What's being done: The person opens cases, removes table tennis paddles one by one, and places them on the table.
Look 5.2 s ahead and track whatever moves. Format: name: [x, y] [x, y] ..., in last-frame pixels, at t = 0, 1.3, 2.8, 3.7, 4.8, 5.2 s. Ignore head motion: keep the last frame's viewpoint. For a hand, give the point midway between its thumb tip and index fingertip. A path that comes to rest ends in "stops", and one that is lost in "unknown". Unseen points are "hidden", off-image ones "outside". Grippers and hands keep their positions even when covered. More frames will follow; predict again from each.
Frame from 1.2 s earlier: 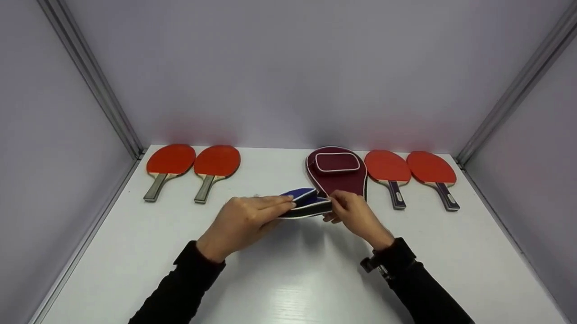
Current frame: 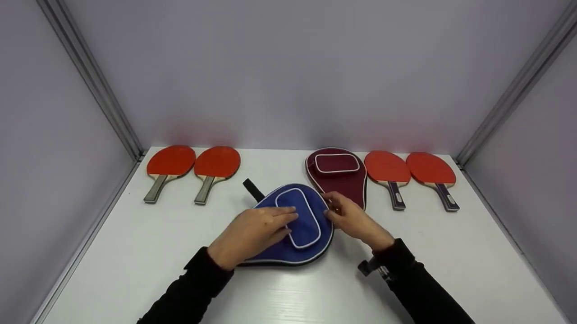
blue paddle case: [287, 229] [282, 257] [216, 240] stops
maroon paddle case: [338, 177] [338, 177] [338, 178] [324, 190] [317, 197] [317, 197]
left hand: [294, 223] [285, 225] [230, 210] [261, 204] [316, 227] [322, 230]
right hand: [321, 204] [315, 211] [340, 195] [331, 222] [334, 217] [338, 215]

